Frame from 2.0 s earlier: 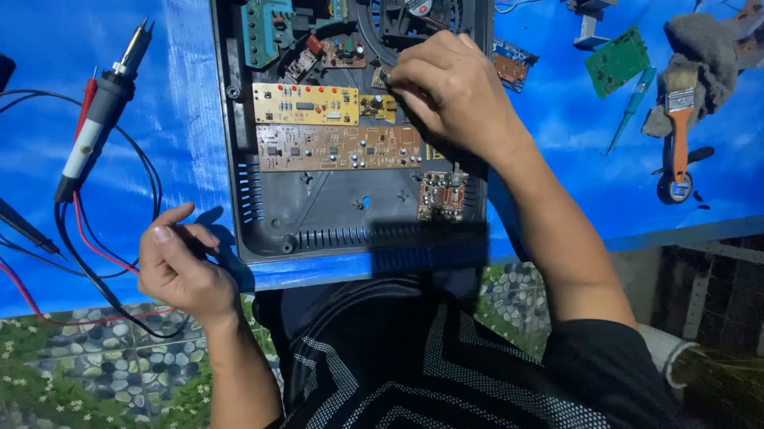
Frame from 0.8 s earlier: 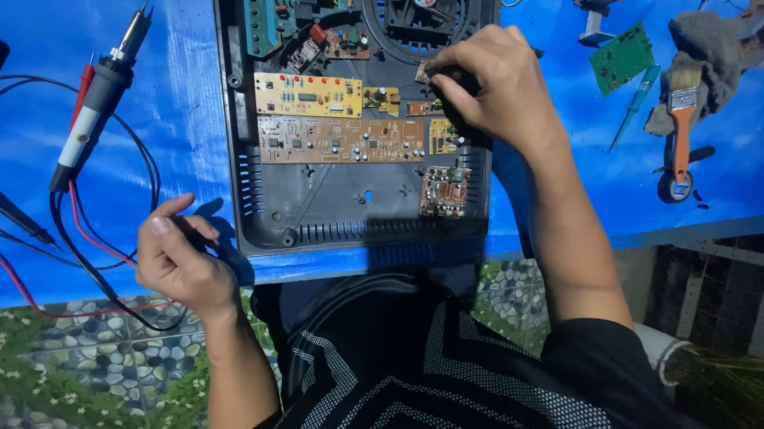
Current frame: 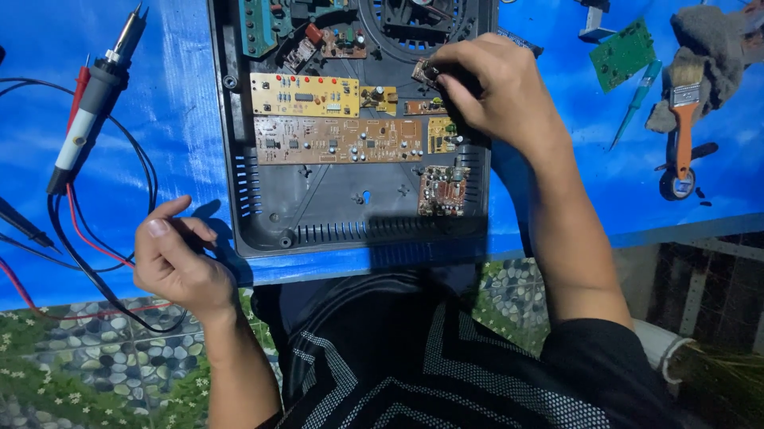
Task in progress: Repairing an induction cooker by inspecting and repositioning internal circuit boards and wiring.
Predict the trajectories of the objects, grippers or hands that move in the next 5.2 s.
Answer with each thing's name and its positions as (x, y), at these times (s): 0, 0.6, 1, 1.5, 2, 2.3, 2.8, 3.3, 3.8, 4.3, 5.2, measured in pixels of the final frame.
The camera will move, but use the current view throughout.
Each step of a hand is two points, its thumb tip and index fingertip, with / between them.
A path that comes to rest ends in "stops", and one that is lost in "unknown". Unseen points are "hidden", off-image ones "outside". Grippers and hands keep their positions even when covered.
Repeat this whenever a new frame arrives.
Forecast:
small flat brown circuit board: (512, 60) (512, 60) (512, 60) (506, 60) (412, 60) (369, 66) (367, 73) (375, 52) stops
left hand: (153, 223)/(183, 201) (151, 223)/(182, 200) (150, 225)/(183, 203) (149, 226)/(180, 203) (149, 221)/(182, 201) (148, 221)/(181, 199) (147, 224)/(180, 201) (149, 224)/(184, 203) (148, 226)/(182, 204) (147, 223)/(181, 202) (179, 195)/(211, 178)
right hand: (447, 78)/(439, 57) (534, 86)/(540, 61) (534, 85)/(544, 54) (509, 71)/(519, 54) (425, 76)/(431, 53) (392, 81)/(393, 63) (391, 76)/(390, 60) (392, 89)/(392, 76) (375, 109)/(370, 96) (412, 71)/(404, 52) (473, 134)/(470, 125)

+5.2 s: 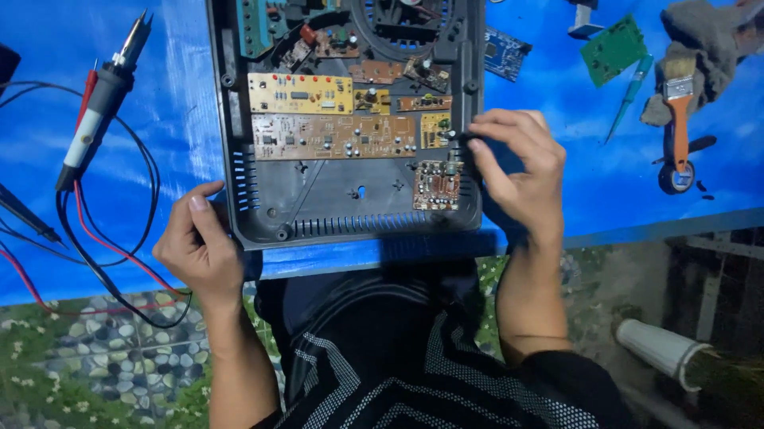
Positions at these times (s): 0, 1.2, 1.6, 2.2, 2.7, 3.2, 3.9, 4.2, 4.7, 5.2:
small dark brown circuit board with capacitor: (426, 74) (426, 74) (424, 43) (422, 28) stops
blue Arduino board: (505, 55) (505, 55) (505, 55) (505, 55) (505, 55) (505, 55) outside (342, 103) (268, 160) (272, 158)
left hand: (189, 197)/(220, 182) (175, 181)/(192, 168) (183, 185)/(208, 167) (181, 180)/(203, 160) (190, 184)/(191, 166) (183, 180)/(187, 162) (180, 171)/(183, 151) (171, 169)/(191, 153) (161, 168)/(188, 152) (162, 171)/(193, 154)
right hand: (472, 137)/(468, 128) (433, 72)/(430, 59) (436, 62)/(434, 52) (396, 86)/(383, 75) (440, 73)/(433, 51) (506, 60)/outside (560, 15)/outside (377, 129)/(382, 105) (305, 182)/(309, 161) (309, 185)/(302, 157)

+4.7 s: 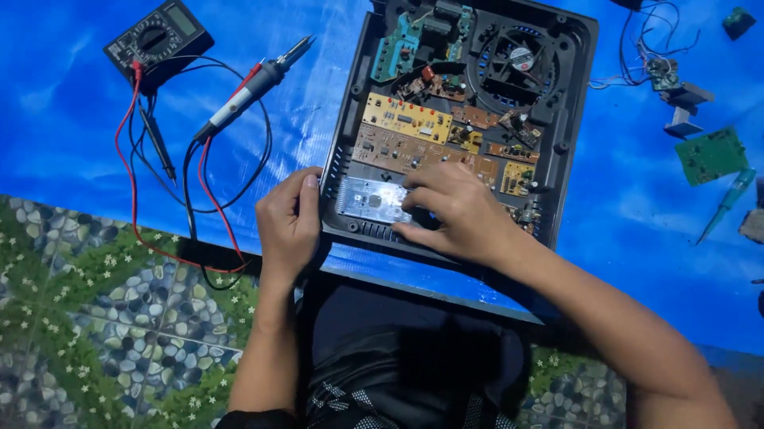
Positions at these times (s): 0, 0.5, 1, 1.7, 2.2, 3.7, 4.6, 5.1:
blue Arduino board: (374, 200) (375, 200) (383, 201) (397, 203) stops
small green circuit board with USB port: (663, 74) (663, 74) (663, 74) (663, 74) (663, 74) (683, 69) (672, 133) (619, 184)
left hand: (307, 177)/(326, 174) (308, 178)/(329, 176) (310, 179)/(329, 174) (313, 180)/(331, 174) (318, 180)/(334, 175) (316, 182)/(323, 172) (325, 184)/(331, 172) (326, 180)/(333, 171)
right hand: (399, 222)/(408, 206) (401, 225)/(404, 202) (406, 225)/(410, 197) (484, 190)/(482, 171) (494, 193)/(492, 180) (675, 85)/(687, 80) (698, 142)/(705, 122) (626, 219)/(634, 205)

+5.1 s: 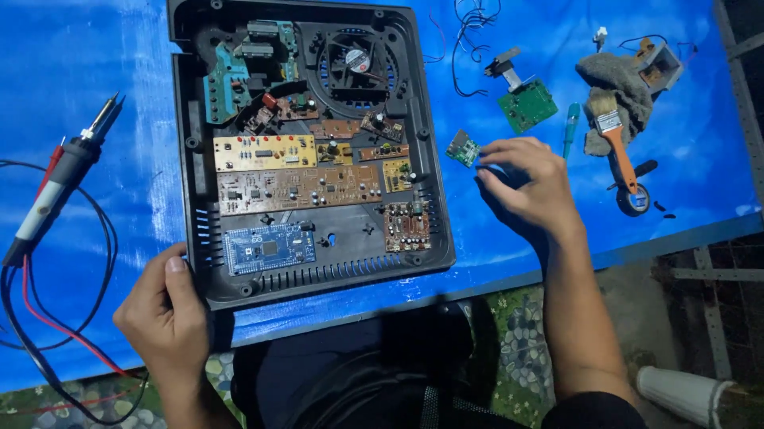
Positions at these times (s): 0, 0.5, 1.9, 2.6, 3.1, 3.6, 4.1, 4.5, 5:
small green circuit board with USB port: (463, 149) (464, 160) (343, 245) (343, 247) (345, 252) (347, 229) (342, 233) (344, 242) (343, 244)
left hand: (174, 262)/(179, 246) (170, 265)/(194, 252) (170, 275)/(198, 256) stops
right hand: (482, 175)/(482, 161) (458, 176)/(452, 138) (334, 266)/(332, 228) (335, 264)/(330, 230) (337, 264)/(329, 239) (352, 221)/(365, 225) (348, 235)/(344, 231) (351, 259)/(341, 238) (351, 258)/(341, 239)

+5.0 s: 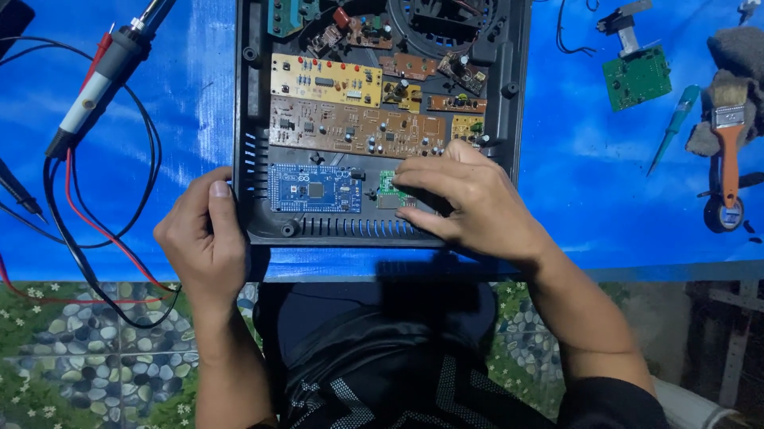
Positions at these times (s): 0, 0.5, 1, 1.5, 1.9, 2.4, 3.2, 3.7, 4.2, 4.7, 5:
small green circuit board with USB port: (395, 189) (391, 170) stops
small dark green board with black component: hidden hidden hidden hidden outside outside outside outside (591, 39) (586, 46) (583, 51)
left hand: (210, 185)/(242, 174) (212, 183)/(242, 172) (223, 182)/(229, 166) (220, 162)/(222, 146) (204, 160)/(214, 143) (198, 150)/(212, 131) (221, 138)/(224, 122) (205, 150)/(214, 132) (195, 150)/(220, 140) (189, 157)/(195, 141) (195, 164)/(201, 148)
right hand: (403, 207)/(398, 184) (449, 188)/(450, 154) (526, 178)/(532, 148) (650, 98)/(719, 55) (604, 89)/(674, 39) outside outside outside (609, 25)/(619, 1) (516, 39)/outside (490, 16)/outside

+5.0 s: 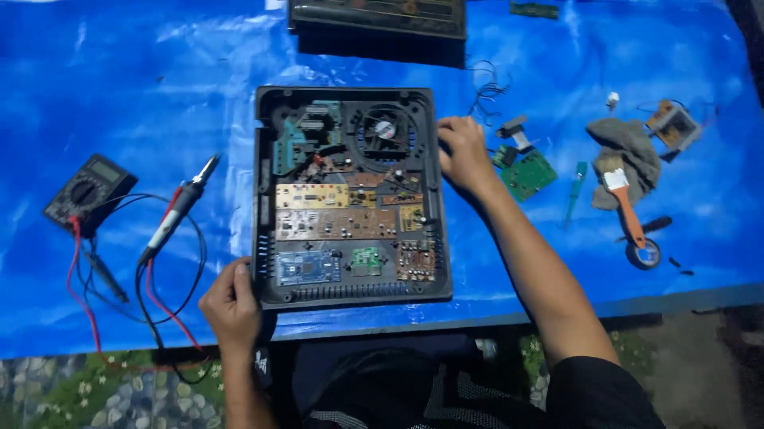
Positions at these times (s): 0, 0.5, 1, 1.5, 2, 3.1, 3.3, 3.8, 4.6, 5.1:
small dark green board with black component: (505, 156) (505, 156) (505, 156) (505, 156) (505, 156) (505, 156) (505, 156) (518, 151) (417, 126) (276, 104)
short yellow wire: hidden (454, 158) (458, 147) (372, 296) (362, 298) (499, 228) (499, 228) (499, 228) hidden hidden
left hand: (242, 270)/(246, 259) (211, 295)/(212, 272) (242, 283)/(243, 265) (386, 298)/(383, 277) (333, 291)/(354, 307) (233, 299)/(243, 282) (250, 293)/(252, 272) (259, 282)/(263, 266) (247, 284)/(268, 266) (247, 286)/(260, 270)
right hand: (433, 147)/(432, 135) (456, 147)/(461, 126) (470, 131)/(467, 129) (386, 287)/(384, 273) (375, 311)/(370, 297) (535, 227)/(540, 222) (546, 220)/(555, 210) (511, 167)/(530, 144) (412, 142)/(416, 110) (279, 117)/(284, 95)

